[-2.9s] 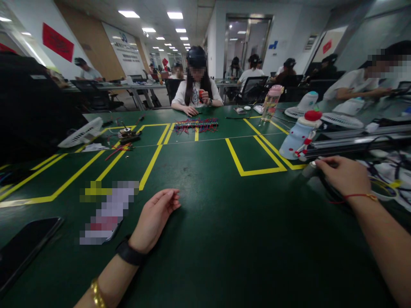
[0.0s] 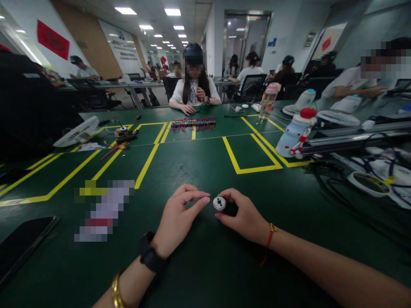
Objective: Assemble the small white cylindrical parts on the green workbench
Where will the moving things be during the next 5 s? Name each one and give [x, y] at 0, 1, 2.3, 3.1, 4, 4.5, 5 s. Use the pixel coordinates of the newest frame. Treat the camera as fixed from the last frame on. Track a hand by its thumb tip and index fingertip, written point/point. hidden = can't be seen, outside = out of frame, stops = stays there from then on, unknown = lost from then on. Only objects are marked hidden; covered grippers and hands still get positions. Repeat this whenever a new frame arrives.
small silver cylindrical motor with white top: [220, 204] [249, 181] [302, 171] [302, 171] [302, 171] [299, 172] [251, 179]
left hand: [209, 200]/[212, 197] [174, 191]/[178, 190] stops
right hand: [220, 216]/[219, 200] [247, 191]/[247, 178] [257, 175]/[257, 174] [307, 166]/[309, 166] [307, 166]/[310, 165] [303, 169]/[308, 166] [256, 184]/[259, 172]

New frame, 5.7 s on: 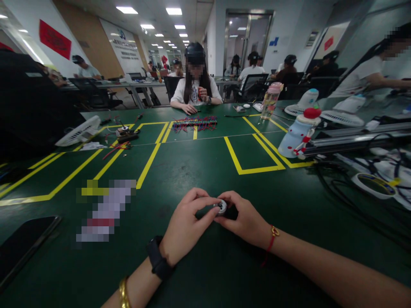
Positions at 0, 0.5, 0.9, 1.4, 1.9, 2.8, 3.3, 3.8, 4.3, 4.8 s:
small silver cylindrical motor with white top: [221, 207] [225, 204] [230, 199] [311, 167] [308, 170] [308, 170] [308, 170] [308, 170] [306, 169] [222, 208]
left hand: [217, 207]/[223, 202] [209, 207]/[211, 204] [207, 205]/[209, 198] [168, 190]/[173, 190] [171, 191]/[176, 192] [170, 192]/[175, 193] [171, 194]/[175, 194] [171, 194]/[175, 195] [172, 194]/[175, 195] [180, 195]/[182, 197]
right hand: [219, 220]/[218, 202] [225, 215]/[223, 199] [229, 207]/[229, 192] [300, 167]/[314, 159] [220, 213]/[218, 207] [316, 163]/[318, 163] [314, 163]/[317, 164] [314, 161]/[316, 161] [306, 163]/[311, 160] [223, 221]/[218, 206]

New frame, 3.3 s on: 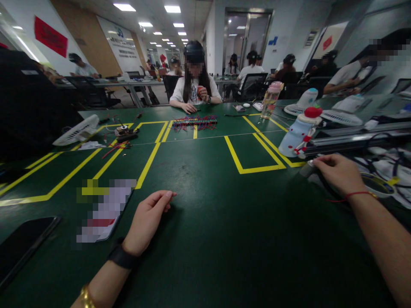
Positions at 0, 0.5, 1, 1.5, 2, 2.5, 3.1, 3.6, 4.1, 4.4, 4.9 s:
small silver cylindrical motor with white top: [308, 169] [308, 169] [306, 169] [223, 208] [222, 209] [220, 208] [221, 207] [308, 165] [305, 169] stops
left hand: [172, 193]/[176, 194] [171, 194]/[175, 195] [173, 193]/[176, 195] [180, 195]/[183, 196] [221, 210]/[225, 204] [218, 204]/[221, 203] [214, 216]/[216, 213] [170, 190]/[172, 190] stops
right hand: [314, 162]/[316, 163] [314, 160]/[316, 160] [306, 162]/[311, 160] [225, 221]/[220, 206] [221, 223]/[221, 202] [221, 223]/[216, 201] [222, 223]/[217, 198] [299, 165]/[310, 161] [215, 217]/[214, 216] [301, 155]/[301, 153] [309, 160]/[310, 160]

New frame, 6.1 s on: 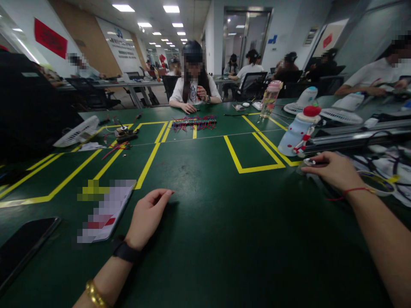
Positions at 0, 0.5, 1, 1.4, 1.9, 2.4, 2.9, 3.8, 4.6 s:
small silver cylindrical motor with white top: [306, 165] [224, 205] [221, 210] [220, 209] [229, 200] [297, 163] [296, 167] stops
left hand: [172, 192]/[173, 193] [185, 199]/[187, 200] [218, 210]/[223, 204] [207, 202]/[210, 200] [209, 210]/[212, 206] [176, 190]/[177, 192] [177, 192]/[178, 194] stops
right hand: [304, 169]/[312, 163] [228, 216]/[224, 204] [222, 222]/[221, 199] [222, 222]/[218, 199] [231, 208]/[227, 191] [285, 164]/[299, 154] [249, 178]/[247, 177] [299, 160]/[300, 160] [300, 160]/[304, 159]

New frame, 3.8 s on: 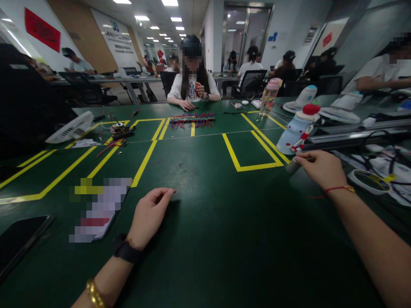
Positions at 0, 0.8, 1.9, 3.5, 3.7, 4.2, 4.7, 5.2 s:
small silver cylindrical motor with white top: [293, 166] [293, 166] [218, 208] [297, 165] [296, 169] stops
left hand: [175, 190]/[175, 191] [175, 192]/[176, 192] [192, 199]/[196, 193] [174, 189]/[174, 189] stops
right hand: [298, 159]/[298, 159] [298, 159]/[303, 158] [222, 220]/[218, 200] [284, 165]/[296, 156] [236, 197]/[234, 180] [279, 163]/[276, 162] [301, 159]/[300, 160] [301, 161]/[302, 160]

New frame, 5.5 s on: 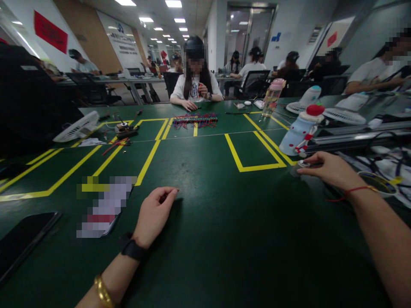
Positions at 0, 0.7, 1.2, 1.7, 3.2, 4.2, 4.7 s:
small silver cylindrical motor with white top: [300, 168] [220, 205] [221, 203] [228, 197] [299, 167] [302, 166] [224, 202]
left hand: [178, 190]/[178, 191] [197, 200]/[201, 197] [210, 198]/[214, 196] [210, 205]/[211, 200] [178, 191]/[178, 192] stops
right hand: [300, 171]/[307, 164] [224, 216]/[220, 201] [224, 216]/[220, 194] [231, 204]/[228, 186] [307, 158]/[307, 159] [301, 171]/[309, 162] [228, 210]/[231, 198]

